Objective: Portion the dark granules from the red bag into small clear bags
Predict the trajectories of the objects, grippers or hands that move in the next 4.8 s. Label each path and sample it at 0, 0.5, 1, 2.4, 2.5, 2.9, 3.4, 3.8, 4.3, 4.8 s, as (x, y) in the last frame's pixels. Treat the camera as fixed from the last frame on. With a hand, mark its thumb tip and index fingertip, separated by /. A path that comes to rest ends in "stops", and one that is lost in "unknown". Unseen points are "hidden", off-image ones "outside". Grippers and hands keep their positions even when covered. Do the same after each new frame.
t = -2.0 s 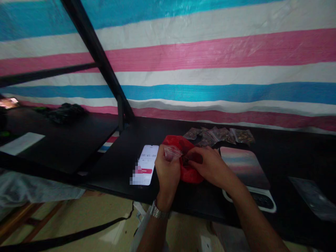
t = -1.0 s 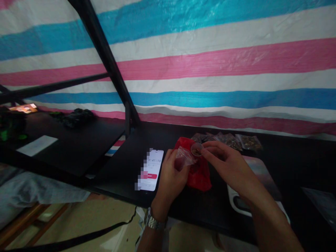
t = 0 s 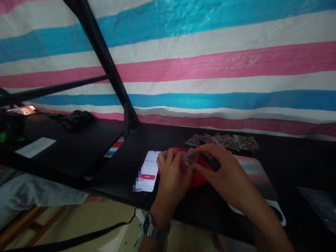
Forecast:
small clear zip bag: (187, 161) (183, 162) (182, 174) (171, 174) (180, 173) (191, 166) (191, 175) (188, 168) (185, 167) (183, 167)
small clear scoop cup: (191, 155) (198, 148) (194, 177) (196, 166) (200, 158) (196, 156) (198, 161) (198, 159) (198, 170) (194, 178)
left hand: (188, 163)/(187, 157) (189, 159)/(186, 156) (184, 179)/(188, 177) (182, 174)/(180, 176) (186, 173)/(186, 173) (201, 169)/(200, 159) (199, 175)/(196, 178) (194, 164)/(193, 167) (192, 162)/(191, 166) (189, 163)/(189, 166)
right hand: (196, 162)/(191, 155) (199, 153)/(198, 145) (205, 180)/(194, 179) (199, 165)/(197, 156) (204, 160)/(203, 147) (203, 163)/(198, 151) (202, 162)/(195, 160) (202, 161)/(199, 157) (208, 173)/(197, 170) (201, 178)/(193, 177)

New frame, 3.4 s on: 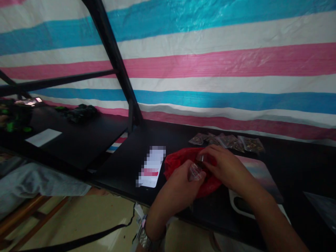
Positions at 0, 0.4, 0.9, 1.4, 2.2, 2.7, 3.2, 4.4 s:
red plastic bag of granules: (190, 168) (190, 168) (190, 168) (190, 168) (196, 157) (202, 161) (196, 155) (198, 152)
small clear zip bag: (195, 173) (192, 165) (189, 164) (187, 164) (190, 172) (188, 169) (175, 171) (171, 166)
small clear scoop cup: (202, 159) (202, 158) (202, 168) (198, 176) (203, 161) (202, 162) (198, 165) (194, 162)
left hand: (204, 173)/(200, 176) (198, 162)/(197, 165) (196, 160)/(195, 164) (193, 160)/(193, 164) (198, 169)/(199, 172) (190, 167)/(194, 170) (177, 170)/(185, 166) (177, 167)/(183, 162)
right hand: (206, 160)/(199, 158) (206, 159)/(202, 156) (211, 172)/(200, 168) (205, 177)/(196, 175) (206, 166)/(200, 163) (204, 164)/(199, 161) (199, 169)/(195, 166) (191, 163)/(191, 162)

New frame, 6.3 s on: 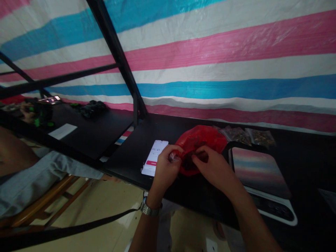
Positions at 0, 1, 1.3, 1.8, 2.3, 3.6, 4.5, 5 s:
red plastic bag of granules: (198, 147) (190, 145) (189, 146) (186, 146) (187, 150) (195, 147) (195, 147) (200, 146)
small clear zip bag: (174, 157) (174, 157) (174, 157) (169, 153) (171, 153) (188, 157) (178, 164) (176, 155)
small clear scoop cup: (195, 155) (198, 151) (203, 151) (194, 158) (191, 163) (189, 151) (194, 154) (198, 158)
left hand: (178, 161)/(183, 153) (177, 158)/(177, 149) (179, 160)/(177, 149) (181, 155)/(173, 145) (179, 153)/(174, 145) (192, 156)/(192, 148) (184, 161)/(183, 158) (180, 157)/(178, 143)
right hand: (193, 156)/(192, 156) (198, 154)/(197, 151) (203, 153)/(199, 148) (194, 160)/(192, 156) (192, 166)/(189, 163) (195, 158)/(189, 150) (198, 159)/(192, 154) (200, 162)/(197, 156)

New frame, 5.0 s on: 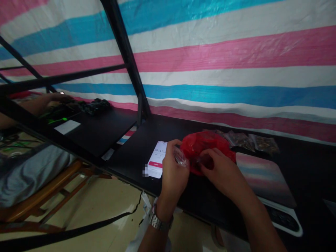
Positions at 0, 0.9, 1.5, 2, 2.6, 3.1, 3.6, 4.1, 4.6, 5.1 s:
red plastic bag of granules: (205, 149) (201, 150) (200, 154) (206, 153) (206, 158) (203, 154) (204, 156) (204, 154) (203, 153) (199, 153)
small clear zip bag: (180, 157) (173, 158) (173, 158) (173, 157) (181, 161) (177, 159) (181, 160) (177, 157) (179, 157) (175, 156)
small clear scoop cup: (201, 162) (199, 153) (204, 158) (202, 158) (208, 160) (203, 156) (208, 160) (202, 160) (202, 161) hidden
left hand: (183, 160)/(182, 145) (182, 155)/(181, 144) (182, 160)/(180, 146) (183, 160)/(183, 145) (188, 163)/(189, 151) (185, 161)/(183, 148) (190, 161)/(188, 151) (190, 157)/(183, 146) (190, 155)/(181, 144) (187, 153)/(177, 143)
right hand: (203, 165)/(200, 160) (200, 158)/(196, 155) (207, 162)/(203, 157) (203, 161)/(200, 155) (210, 163)/(206, 159) (208, 161)/(199, 145) (210, 164)/(208, 156) (207, 164)/(200, 155) (204, 166)/(198, 157) (202, 171)/(192, 163)

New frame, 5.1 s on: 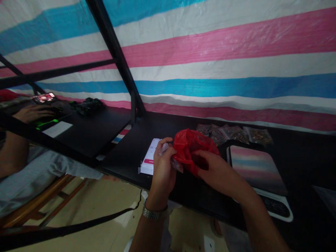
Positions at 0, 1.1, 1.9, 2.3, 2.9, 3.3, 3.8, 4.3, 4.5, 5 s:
small clear zip bag: (169, 153) (195, 157) (191, 155) (188, 153) (172, 151) (173, 171) (177, 165) (170, 164) (172, 165) (181, 170)
small clear scoop cup: hidden (216, 139) (195, 144) (204, 134) (203, 136) (197, 154) (191, 150) (190, 155) (190, 152) (191, 149)
left hand: (180, 148)/(171, 139) (211, 153)/(204, 147) (201, 152)/(197, 144) (202, 147)/(191, 145) (187, 138)/(178, 143) (192, 167)/(188, 160) (193, 163)/(190, 159) (185, 155)/(184, 154) (188, 159)/(186, 158) (196, 166)/(196, 166)
right hand: (197, 166)/(187, 159) (220, 143)/(217, 135) (205, 150)/(197, 136) (210, 142)/(210, 127) (209, 142)/(208, 128) (202, 158)/(194, 152) (198, 155)/(189, 149) (199, 159)/(188, 154) (198, 156)/(190, 150) (196, 152)/(191, 150)

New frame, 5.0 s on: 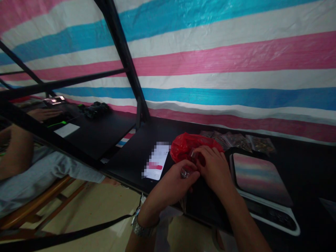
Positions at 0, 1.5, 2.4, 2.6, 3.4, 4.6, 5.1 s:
small clear zip bag: (185, 176) (177, 169) (187, 177) (186, 175) (179, 165) (180, 165) (181, 172)
small clear scoop cup: (195, 155) (196, 162) (203, 163) (201, 163) (201, 159) (201, 152) (202, 159)
left hand: (200, 172)/(199, 173) (188, 154)/(184, 155) (200, 162)/(198, 163) (200, 161)/(196, 161) (191, 161)/(186, 154) (188, 163)/(189, 151) (189, 168)/(191, 170)
right hand: (199, 158)/(194, 156) (200, 164)/(196, 158) (210, 169)/(200, 162) (205, 169)/(198, 161) (203, 158)/(202, 155) (207, 158)/(200, 150) (209, 164)/(200, 157)

